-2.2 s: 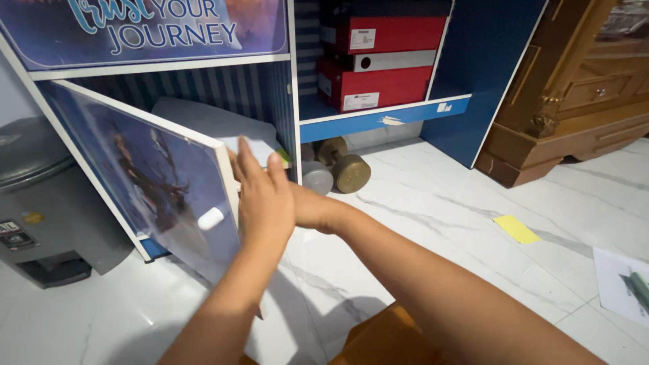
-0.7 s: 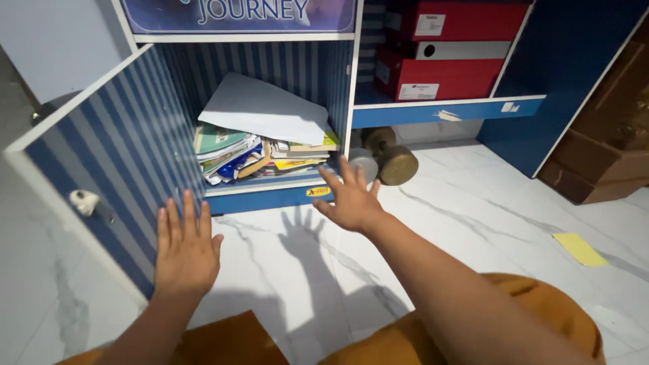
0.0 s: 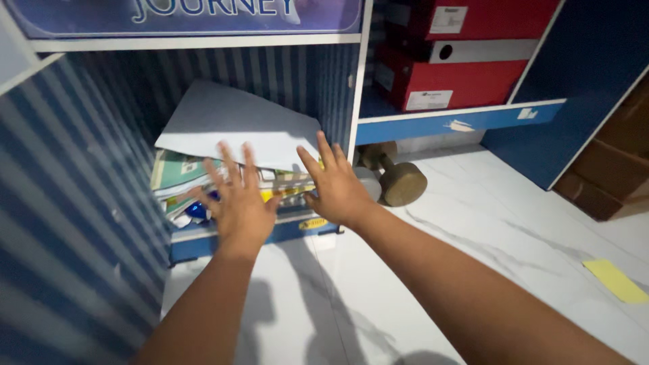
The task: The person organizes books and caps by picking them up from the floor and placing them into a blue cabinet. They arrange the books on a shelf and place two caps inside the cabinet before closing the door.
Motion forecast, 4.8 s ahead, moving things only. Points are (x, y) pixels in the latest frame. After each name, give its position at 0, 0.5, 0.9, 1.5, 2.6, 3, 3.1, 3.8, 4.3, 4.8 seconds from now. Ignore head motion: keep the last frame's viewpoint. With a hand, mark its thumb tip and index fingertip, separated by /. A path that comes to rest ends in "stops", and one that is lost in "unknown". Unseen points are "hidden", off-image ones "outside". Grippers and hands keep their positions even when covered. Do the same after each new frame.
large white paper sheet: (235, 126) (232, 118) (232, 122) (246, 145) (283, 318) (300, 327) (310, 321) stops
green Kumpulan Cerpen book: (298, 139) (298, 139) (298, 139) (298, 139) (298, 139) (298, 139) (298, 139) (298, 139) (295, 143) (305, 151)
left hand: (273, 200)/(242, 150) (271, 146)/(262, 132) (270, 153)/(266, 139) (255, 181)/(270, 154) (307, 353)/(324, 314) (317, 343)/(312, 306) (308, 281)/(305, 253) (271, 155)/(258, 141) (269, 157)/(266, 143) (268, 162)/(271, 147)
right hand: (308, 198)/(301, 149) (293, 143)/(305, 127) (277, 151)/(288, 137) (303, 189)/(297, 155) (382, 334)/(350, 312) (377, 345)/(349, 297) (359, 303)/(343, 262) (283, 149)/(289, 133) (289, 181)/(290, 142) (302, 173)/(293, 158)

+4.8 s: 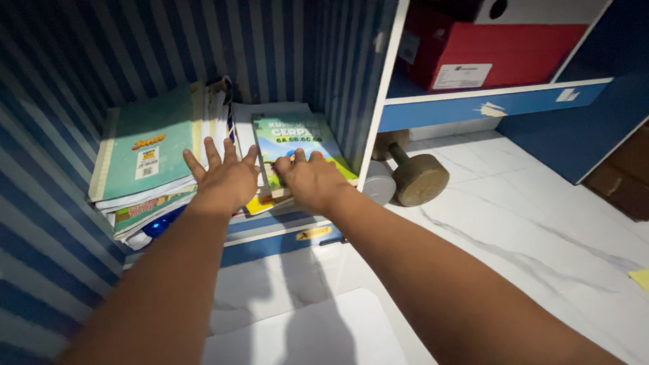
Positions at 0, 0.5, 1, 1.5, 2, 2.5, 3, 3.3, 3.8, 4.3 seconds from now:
green Kumpulan Cerpen book: (299, 150) (321, 207) (370, 282) (352, 361) (336, 323) stops
stack of white paper: (266, 109) (266, 109) (266, 109) (266, 109) (266, 109) (266, 109) (260, 125) (265, 137) (293, 241) (311, 330)
left hand: (251, 168)/(254, 145) (307, 201)/(296, 190) (331, 287)/(323, 265) (321, 360)/(294, 329) (271, 255)/(273, 229) (247, 198)/(235, 159) (247, 206)/(241, 164) (247, 206)/(239, 167) (260, 228)/(245, 219) (272, 313)/(266, 296)
right hand: (296, 184)/(285, 163) (346, 260)/(316, 222) (434, 282)/(398, 271) (396, 328)/(383, 332) (369, 281)/(364, 257) (247, 175)/(246, 138) (269, 187)/(252, 151) (292, 185)/(251, 165) (327, 296)/(280, 268) (358, 349)/(365, 311)

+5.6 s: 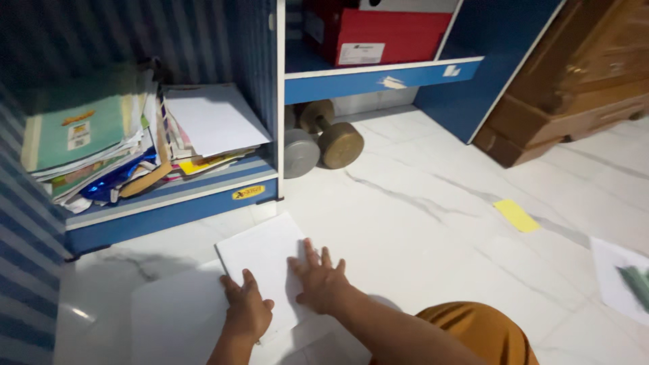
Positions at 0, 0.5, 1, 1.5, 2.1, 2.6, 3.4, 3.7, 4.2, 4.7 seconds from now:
stack of white paper: (269, 269) (280, 264) (277, 266) (275, 269) (295, 284) stops
thin stack of white paper: (215, 119) (215, 119) (215, 119) (215, 119) (215, 119) (217, 109) (232, 140) (253, 198) (266, 259) (259, 271)
left hand: (272, 300)/(244, 270) (271, 316)/(242, 272) (274, 353)/(246, 292) (265, 316)/(242, 284) (182, 136)/(159, 104) (172, 132)/(154, 112) (210, 154)/(201, 146) (228, 219)/(224, 202) (241, 286)/(235, 279) (247, 305)/(218, 288)
right hand: (298, 301)/(292, 256) (293, 323)/(282, 285) (294, 328)/(282, 288) (292, 307)/(292, 287) (185, 123)/(181, 90) (192, 156)/(195, 115) (243, 176)/(215, 146) (283, 232)/(291, 194) (312, 260)/(313, 256) (310, 290)/(307, 263)

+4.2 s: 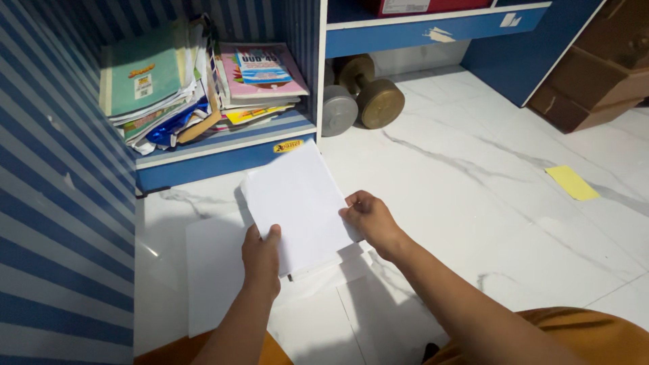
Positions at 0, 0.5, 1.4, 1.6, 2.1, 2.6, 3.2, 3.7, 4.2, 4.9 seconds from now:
green Kumpulan Cerpen book: hidden hidden hidden hidden hidden (350, 244) (333, 231) (321, 223) (356, 215) (371, 196)
stack of white paper: (324, 268) (324, 268) (324, 268) (276, 221) (279, 213) (309, 220) (251, 209) (283, 229) (290, 242) (306, 239)
thin stack of white paper: (300, 208) (293, 220) (306, 209) (316, 205) (321, 216) (333, 137) (301, 227) (250, 249) (251, 248) (267, 242)
left hand: (276, 226)/(271, 221) (281, 246)/(256, 230) (251, 256)/(232, 242) (275, 244)/(262, 235) (286, 236)/(275, 226) (292, 235)/(270, 220) (280, 241)/(263, 227) (226, 258)/(200, 243) (226, 260)/(208, 243) (242, 258)/(226, 236)
right hand: (342, 210)/(344, 207) (338, 239)/(338, 215) (346, 224)/(346, 214) (360, 219)/(360, 209) (360, 227)/(363, 218) (363, 175)/(365, 169) (318, 242)/(323, 238) (337, 242)/(355, 233) (376, 213)/(391, 199) (330, 245)/(339, 229)

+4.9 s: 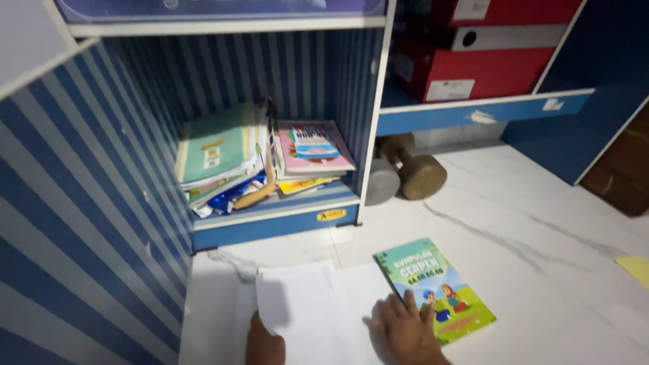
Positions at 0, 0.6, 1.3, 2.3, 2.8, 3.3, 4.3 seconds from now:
thin stack of white paper: (302, 312) (341, 294) stops
teal Jumbo notebook: (215, 144) (215, 144) (215, 144) (208, 145) (262, 136) (384, 247) (418, 287)
left hand: (277, 328)/(263, 302) (292, 282)/(275, 258) (277, 191)/(265, 158) (247, 151)/(216, 146) (254, 165)/(258, 159) (385, 291)/(382, 285) (437, 333)/(429, 324)
right hand: (372, 325)/(380, 305) (344, 296)/(348, 276) (313, 174)/(309, 140) (303, 202)/(310, 153) (309, 184)/(314, 185) (435, 258)/(432, 255) (469, 302)/(476, 284)

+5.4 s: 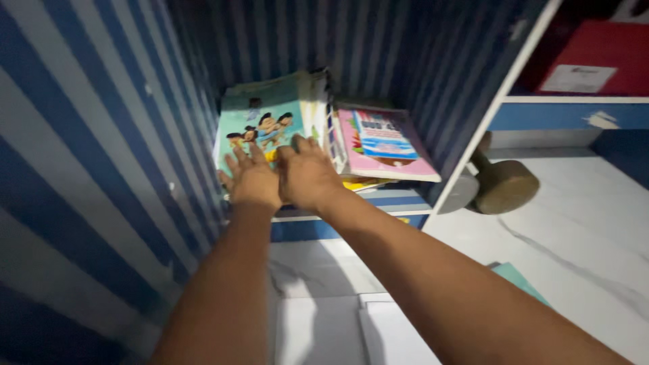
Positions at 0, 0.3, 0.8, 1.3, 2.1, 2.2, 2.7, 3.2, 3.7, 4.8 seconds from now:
teal Jumbo notebook: (261, 124) (267, 127) (322, 233) (442, 308) (498, 343) (499, 339) (520, 349) (518, 313) stops
yellow cartoon notebook: hidden (262, 120) (262, 120) (262, 120) (262, 120) (262, 120) (262, 120) (262, 120) (262, 120) (324, 189)
left hand: (279, 169)/(248, 138) (288, 181)/(263, 148) (304, 234)/(275, 226) (402, 309)/(369, 293) (497, 364)/(439, 309) outside/(443, 310) (453, 331)/(436, 295) (299, 200)/(277, 163) (295, 199)/(260, 164) (306, 223)/(306, 211)
right hand: (281, 172)/(280, 154) (287, 171)/(289, 163) (375, 250)/(376, 229) (509, 325)/(504, 308) (552, 352)/(546, 326) (545, 357)/(544, 331) (527, 364)/(532, 328) (398, 297)/(394, 265) (252, 182)/(249, 156) (380, 254)/(365, 245)

